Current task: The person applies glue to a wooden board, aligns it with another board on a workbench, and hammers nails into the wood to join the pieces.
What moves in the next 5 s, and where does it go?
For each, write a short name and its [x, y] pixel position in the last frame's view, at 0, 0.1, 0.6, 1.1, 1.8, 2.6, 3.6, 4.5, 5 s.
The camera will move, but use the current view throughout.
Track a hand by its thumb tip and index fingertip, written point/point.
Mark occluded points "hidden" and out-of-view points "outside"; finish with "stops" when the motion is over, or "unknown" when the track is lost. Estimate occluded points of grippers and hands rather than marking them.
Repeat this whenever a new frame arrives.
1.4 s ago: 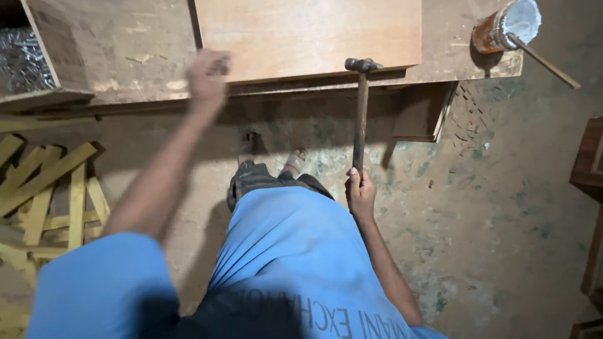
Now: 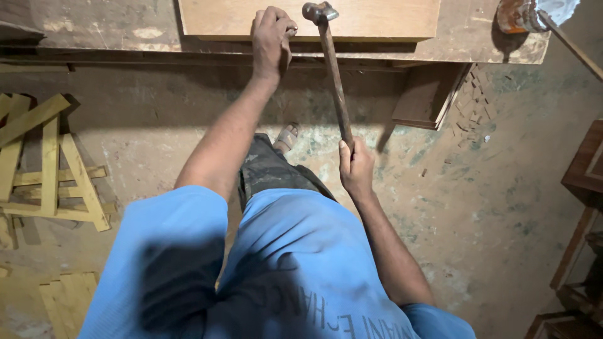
wooden-handled hammer: [335, 83] [333, 85] [330, 86] [339, 83] [351, 86] [358, 99] [351, 101] [348, 101] [336, 112]
left hand: [289, 28]/[292, 28] [293, 23]/[293, 26] [289, 29]/[291, 30] [276, 18]/outside [282, 19]/outside [51, 7]/[44, 5] [225, 6]/[230, 9] [276, 26]/[281, 25] [292, 25]/[292, 21]
right hand: [343, 142]/[345, 146] [340, 140]/[343, 144] [340, 141]/[344, 144] [343, 145]/[346, 142] [342, 135]/[348, 143] [334, 142]/[335, 150] [325, 138]/[325, 146] [323, 143]/[320, 151] [317, 153]/[314, 161]

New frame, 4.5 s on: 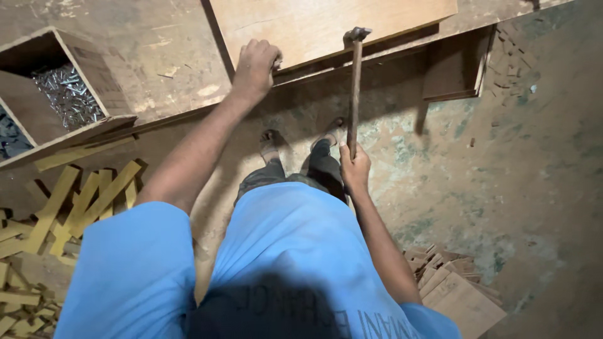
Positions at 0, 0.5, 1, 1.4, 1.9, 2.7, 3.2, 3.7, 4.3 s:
wooden-handled hammer: [354, 102] [347, 114] [326, 112] [330, 104] [324, 111] [321, 115] [336, 108] [271, 72] [167, 76]
left hand: [273, 60]/[277, 58] [285, 54]/[284, 51] [284, 58]/[286, 55] [285, 57]/[287, 54] [284, 56]/[285, 55] [272, 52]/[270, 35] [273, 51]/[273, 36] [285, 86]/[280, 75] [202, 74]/[200, 77]
right hand: [342, 145]/[343, 153] [340, 155]/[339, 164] [333, 152]/[335, 157] [336, 149]/[338, 153] [332, 149]/[339, 155] [329, 154]/[336, 158] [342, 154]/[350, 161] [294, 133]/[298, 125] [413, 59]/[410, 56]

